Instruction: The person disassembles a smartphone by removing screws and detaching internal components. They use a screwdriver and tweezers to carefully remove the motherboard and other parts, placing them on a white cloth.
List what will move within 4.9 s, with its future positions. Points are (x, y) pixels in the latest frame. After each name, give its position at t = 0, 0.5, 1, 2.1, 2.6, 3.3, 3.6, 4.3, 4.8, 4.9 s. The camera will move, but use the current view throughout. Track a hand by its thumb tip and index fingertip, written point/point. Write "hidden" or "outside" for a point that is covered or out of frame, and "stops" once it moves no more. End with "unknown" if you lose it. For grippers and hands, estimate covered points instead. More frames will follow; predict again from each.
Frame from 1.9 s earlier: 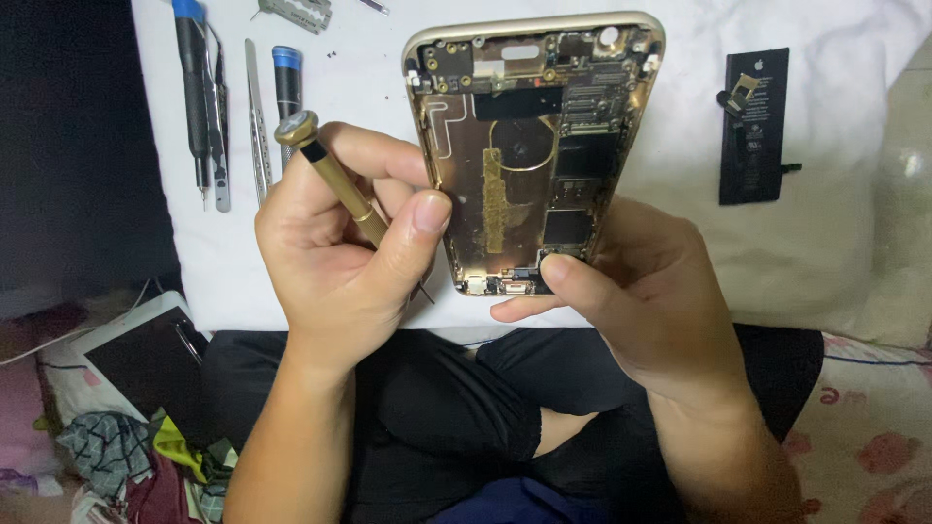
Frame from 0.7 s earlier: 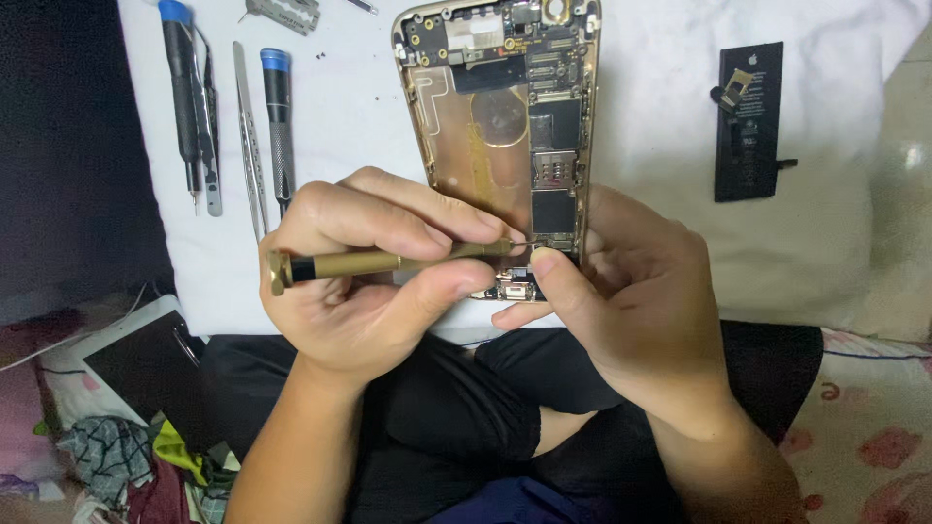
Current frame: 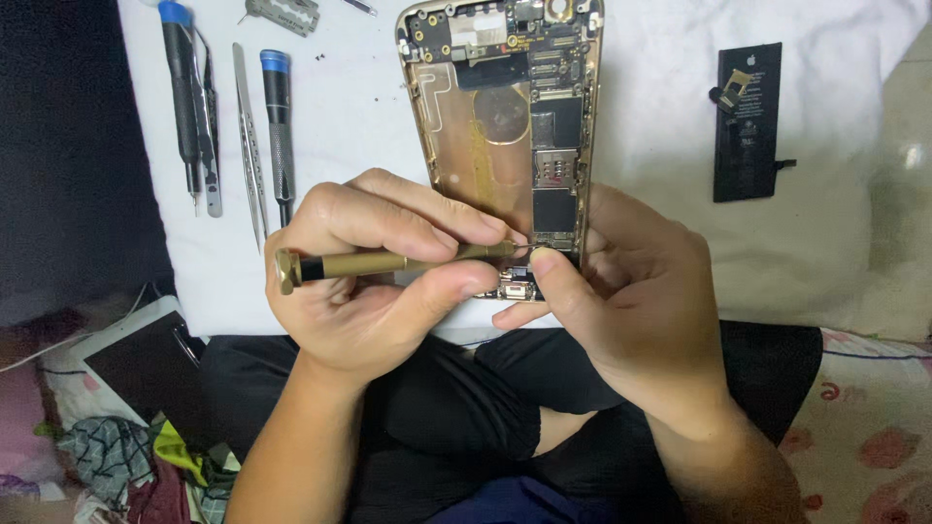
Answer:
gold precision screwdriver: (398, 261) (402, 264) (396, 269) (388, 276) (388, 278) (385, 278) (391, 276) (391, 269) stops
left hand: (486, 276)/(440, 248) (494, 283)/(439, 251) (479, 287)/(439, 254) (471, 292)/(425, 262) (469, 290)/(421, 261) (462, 288)/(420, 261) (471, 290)/(431, 262) (470, 285)/(428, 255) stops
right hand: (531, 250)/(518, 210) (536, 252)/(520, 209) (533, 253)/(517, 213) (535, 255)/(520, 221) (522, 258)/(517, 219) (526, 252)/(516, 228) (527, 252)/(519, 226) (527, 246)/(519, 227) (526, 247)/(517, 238) (524, 248)/(518, 243)

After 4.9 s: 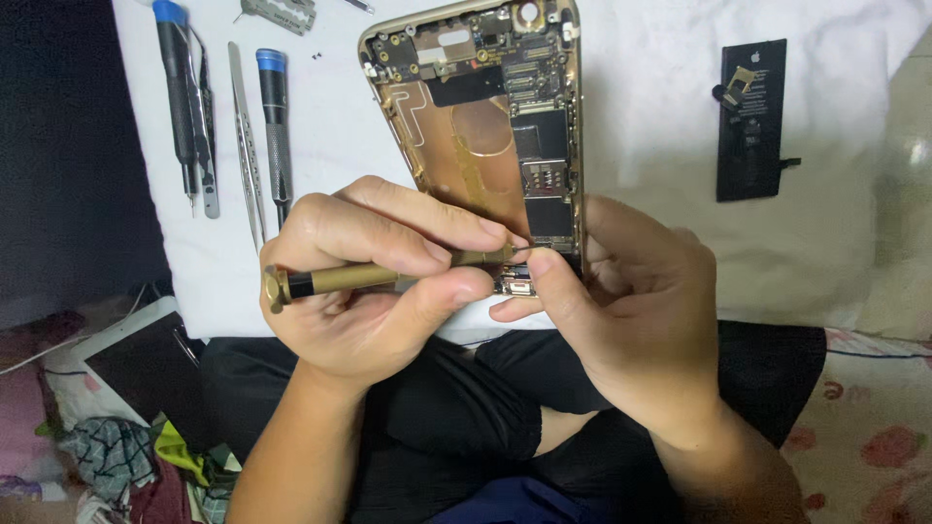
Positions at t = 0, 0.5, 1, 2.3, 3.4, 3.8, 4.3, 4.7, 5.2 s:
opened gold smartphone housing: (497, 159) (496, 161) (496, 161) (496, 161) (497, 161) (498, 164) (497, 164) (514, 175) (495, 198)
gold precision screwdriver: (393, 271) (390, 272) (388, 272) (390, 279) (390, 277) (394, 276) (263, 282) (252, 167) (287, 203)
left hand: (475, 287)/(428, 260) (473, 284)/(424, 262) (471, 284)/(426, 261) (472, 291)/(422, 266) (477, 293)/(427, 270) (482, 288)/(428, 266) (244, 284)/(270, 251) (293, 114)/(283, 162) (318, 203)/(273, 193)
right hand: (525, 250)/(519, 245) (525, 253)/(514, 240) (528, 252)/(517, 245) (532, 250)/(519, 250) (533, 254)/(516, 234) (537, 249)/(519, 233) (541, 252)/(515, 205) (581, 200)/(539, 145) (571, 186)/(519, 135)

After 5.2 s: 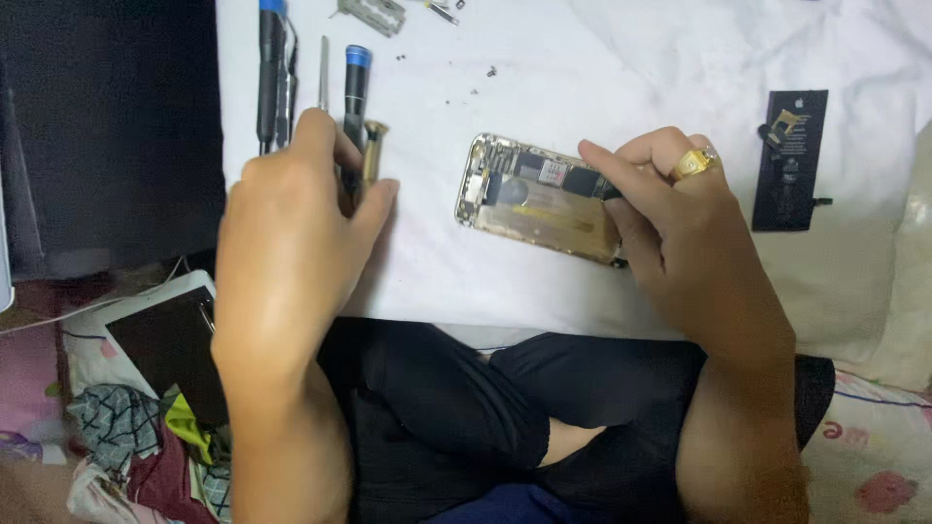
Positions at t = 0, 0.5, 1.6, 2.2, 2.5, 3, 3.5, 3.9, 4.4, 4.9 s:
gold precision screwdriver: (366, 182) (396, 136) stops
straight silver tweezers: (323, 87) (323, 128) (571, 110) (597, 71) (606, 67) (609, 70) stops
left hand: (384, 188)/(345, 173) (322, 147)/(298, 154) (555, 161)/(523, 132) (535, 184)/(498, 142) (536, 184)/(493, 145) (534, 183)/(493, 153) stops
right hand: (624, 196)/(582, 145) (585, 272)/(606, 140) (579, 262)/(597, 199) (581, 250)/(579, 200) (581, 250)/(579, 205) (585, 254)/(578, 209) (575, 244)/(578, 206) (580, 241)/(579, 205) stops

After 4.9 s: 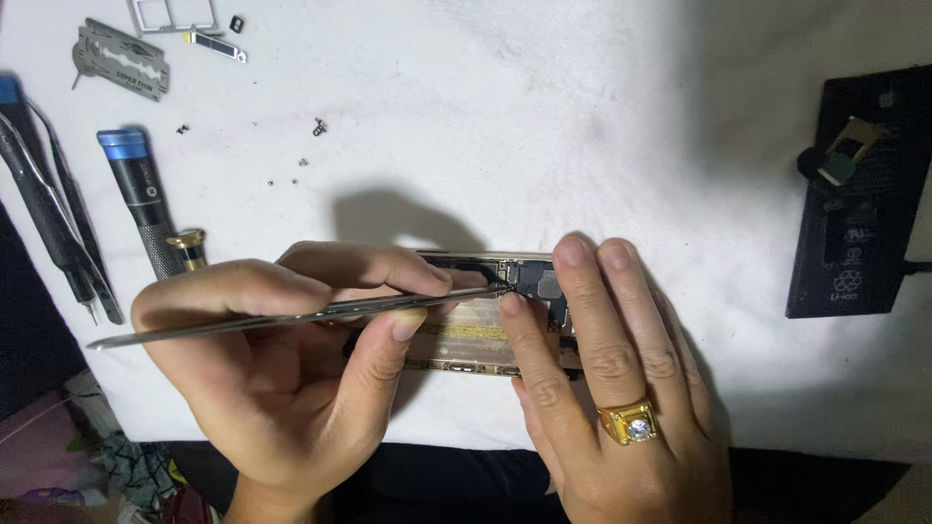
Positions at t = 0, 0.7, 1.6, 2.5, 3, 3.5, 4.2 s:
right hand: (520, 347)/(508, 292) (515, 352)/(508, 291) (518, 341)/(509, 293) (517, 363)/(510, 291) (506, 366)/(536, 299) (505, 373)/(524, 293) (506, 353)/(519, 293)

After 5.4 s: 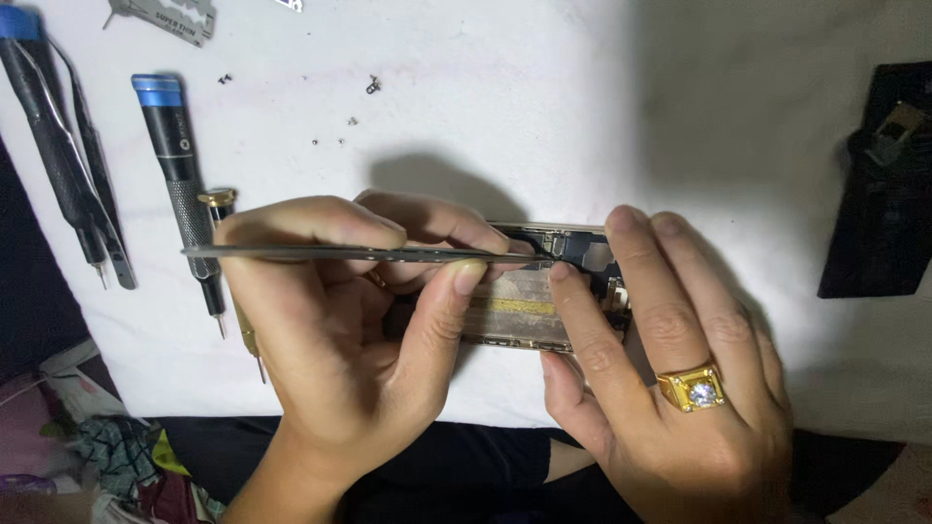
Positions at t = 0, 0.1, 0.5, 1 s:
straight silver tweezers: (367, 255) (365, 253) (368, 254) (356, 223)
left hand: (460, 271)/(377, 247) (460, 278)/(374, 243) (463, 274)/(376, 247) (452, 247)/(365, 229)
right hand: (545, 349)/(557, 266) (544, 355)/(556, 266) (543, 358)/(556, 264) (550, 305)/(558, 260)

